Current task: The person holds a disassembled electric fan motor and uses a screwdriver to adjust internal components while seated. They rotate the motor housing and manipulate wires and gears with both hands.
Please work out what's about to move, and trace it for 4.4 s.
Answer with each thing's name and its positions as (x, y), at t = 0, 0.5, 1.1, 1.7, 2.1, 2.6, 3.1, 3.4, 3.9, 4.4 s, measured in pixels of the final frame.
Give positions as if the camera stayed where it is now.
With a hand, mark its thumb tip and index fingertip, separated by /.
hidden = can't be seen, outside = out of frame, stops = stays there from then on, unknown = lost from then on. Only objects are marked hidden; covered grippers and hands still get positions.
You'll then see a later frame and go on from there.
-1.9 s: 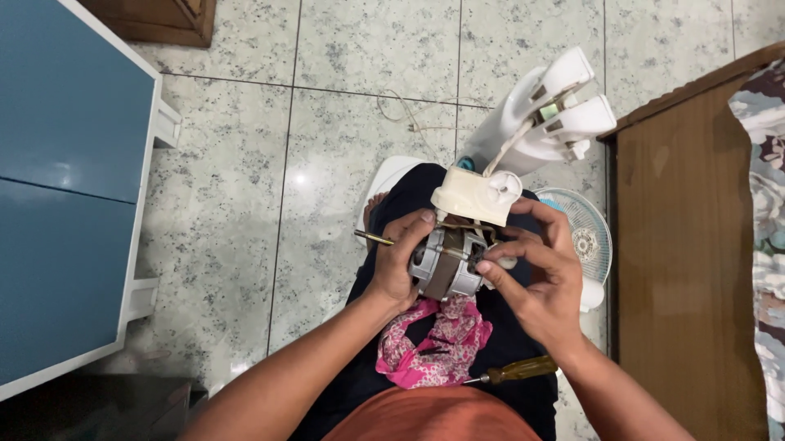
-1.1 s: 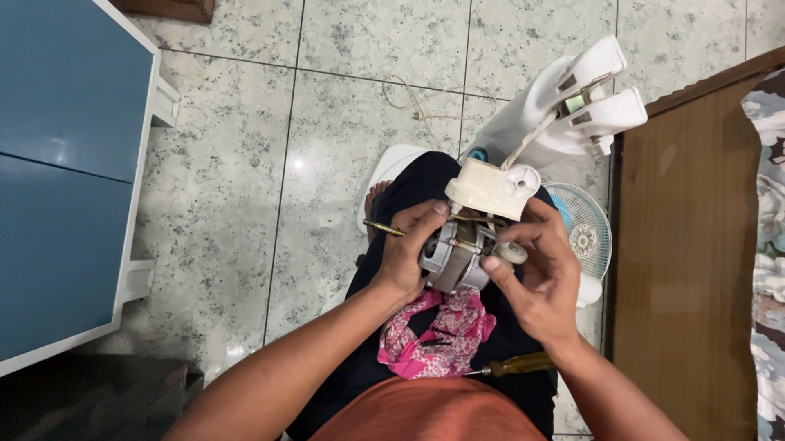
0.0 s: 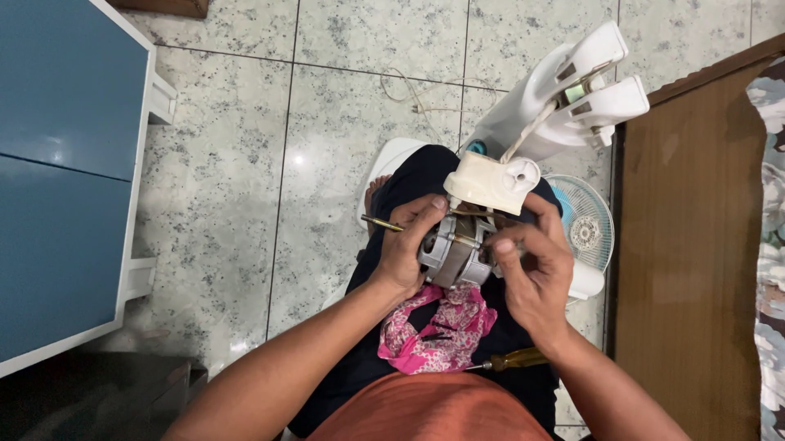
long thin metal screw: hidden hidden hidden hidden hidden hidden hidden (462, 324) (471, 289) (460, 290)
right hand: (489, 242)/(494, 241) (486, 243)/(492, 238) (491, 242)/(494, 238) (513, 280)/(493, 236) (511, 289)/(492, 234) (499, 317)/(499, 308) (443, 331)/(434, 315) (474, 328)/(472, 318) (488, 299)/(489, 291) (475, 296)/(478, 290)

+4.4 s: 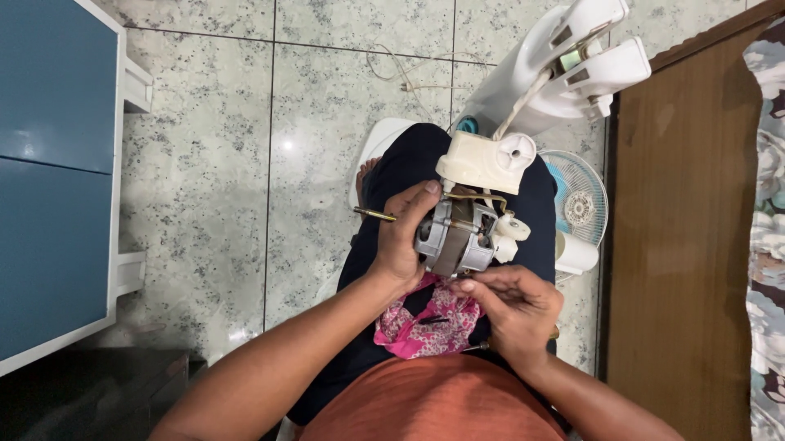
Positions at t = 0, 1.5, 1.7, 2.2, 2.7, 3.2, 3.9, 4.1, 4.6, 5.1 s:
metal fan motor with cream plastic bracket: (457, 234) (458, 233) (459, 234) (459, 234) (459, 235) (460, 234) (459, 233) (458, 233) (454, 233) (444, 243)
right hand: (471, 284)/(475, 278) (475, 275)/(466, 288) (471, 279)/(468, 288) (477, 272)/(467, 292) (470, 283)/(467, 285) (473, 275)/(460, 292) (478, 274)/(461, 291) (472, 276)/(463, 291) (445, 304)/(441, 311) (432, 338)/(424, 321)

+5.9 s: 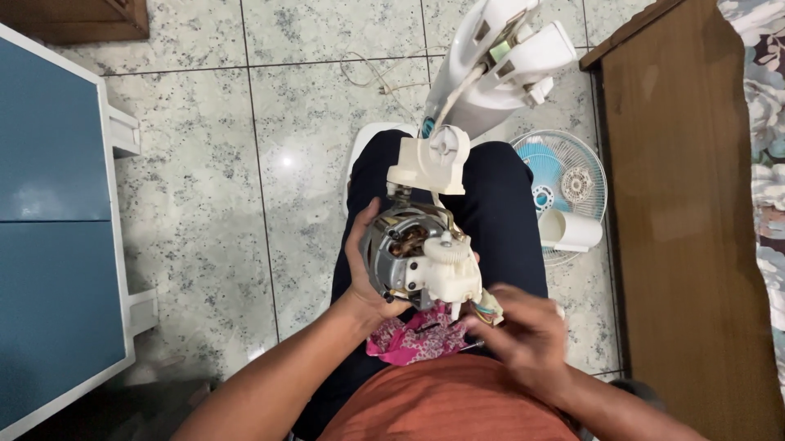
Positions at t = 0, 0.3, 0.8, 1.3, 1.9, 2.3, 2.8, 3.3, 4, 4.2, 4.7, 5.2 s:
metal fan motor with cream plastic bracket: (410, 250) (416, 253) (448, 258) (445, 256) (439, 254) (436, 251) (435, 250) (425, 250) (409, 249) (404, 248) (398, 250) (408, 257)
left hand: (371, 197)/(442, 210) (369, 206)/(442, 209) (399, 226)/(450, 221) (395, 223)/(447, 217) (395, 220)/(450, 214) (393, 218)/(448, 212) (391, 213)/(448, 209) (392, 205)/(444, 208) (384, 203)/(438, 209) (382, 200)/(437, 210) (373, 200)/(426, 210) (376, 209)/(426, 210)
right hand: (467, 322)/(468, 309) (510, 295)/(518, 281) (532, 282)/(546, 275) (520, 287)/(533, 285) (499, 287)/(500, 277) (491, 277)/(490, 282) (490, 285)/(490, 293) (438, 339)/(433, 328) (455, 341)/(447, 329) (486, 342)/(482, 330) (502, 252)/(489, 240) (483, 250)/(476, 238)

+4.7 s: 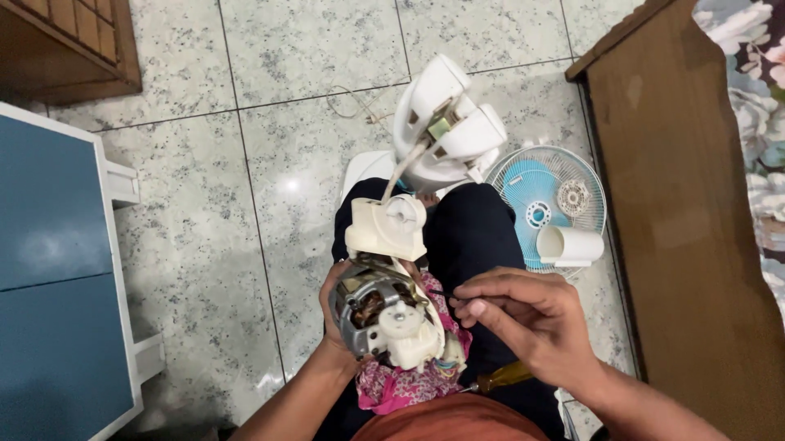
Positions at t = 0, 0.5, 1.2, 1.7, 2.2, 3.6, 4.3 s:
metal fan motor with cream plastic bracket: (378, 306) (388, 312) (396, 317) (395, 319) (399, 320) (391, 312) (391, 312)
left hand: (350, 257)/(403, 263) (353, 266)/(403, 263) (358, 275)/(405, 260) (359, 271)/(405, 266) (365, 272)/(405, 268) (358, 263)/(407, 263) (366, 260)/(416, 266)
right hand: (476, 307)/(462, 296) (462, 300)/(454, 289) (462, 300)/(458, 291) (463, 307)/(460, 297) (457, 303)/(456, 296) (458, 318)/(458, 306) (448, 300)/(443, 273)

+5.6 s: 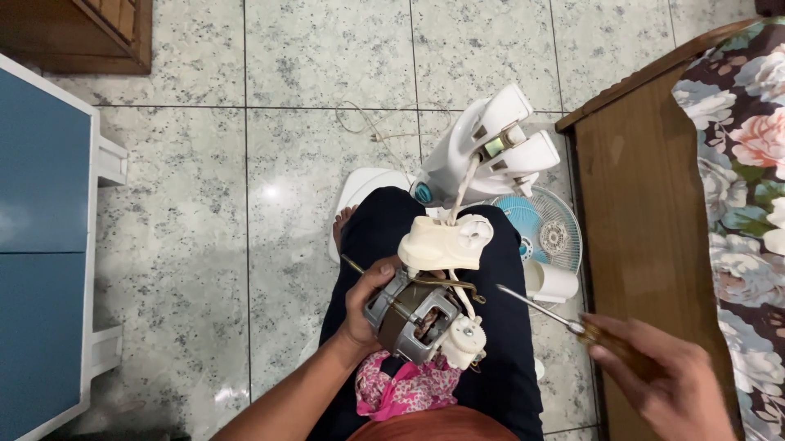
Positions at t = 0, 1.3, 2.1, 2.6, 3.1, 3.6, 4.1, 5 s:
metal fan motor with cream plastic bracket: (411, 315) (419, 314) (411, 326) (414, 324) (423, 327) (429, 323) stops
screwdriver with amber handle: (589, 333) (561, 333) (551, 372) (551, 371) (554, 340) (542, 319) stops
left hand: (388, 266)/(435, 267) (394, 269)/(441, 268) (381, 268)/(420, 265) (385, 273)/(427, 267) (387, 279)/(413, 262) (396, 285)/(427, 264) stops
right hand: (598, 359)/(593, 330) (564, 350)/(557, 318) (562, 391)/(562, 354) (557, 388)/(559, 349) (560, 355)/(547, 325) (546, 334)/(541, 317) (549, 324)/(551, 321) (552, 332)/(560, 318)

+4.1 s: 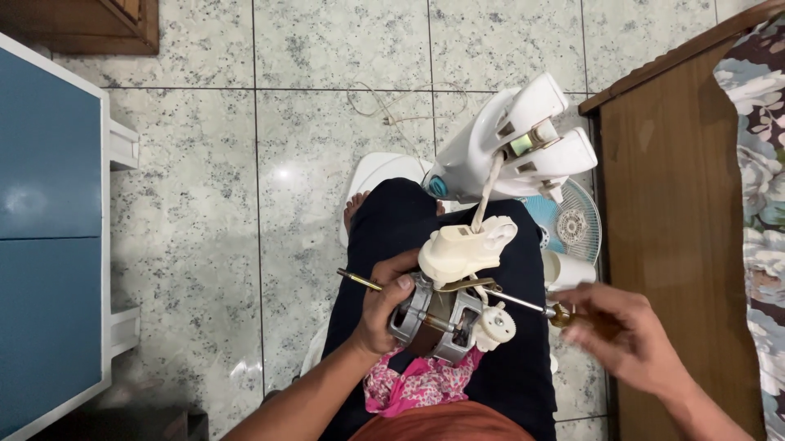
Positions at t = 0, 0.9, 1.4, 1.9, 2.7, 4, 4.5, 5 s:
screwdriver with amber handle: (558, 315) (562, 312) (558, 309) (558, 315) (560, 304) (558, 304) (559, 304) (560, 296)
right hand: (564, 321)/(565, 318) (567, 330)/(576, 315) (568, 315)/(563, 312) (563, 316)/(557, 318) (571, 314)/(574, 308) (563, 302)/(557, 301) (573, 322)/(568, 301) (576, 305)/(575, 303)

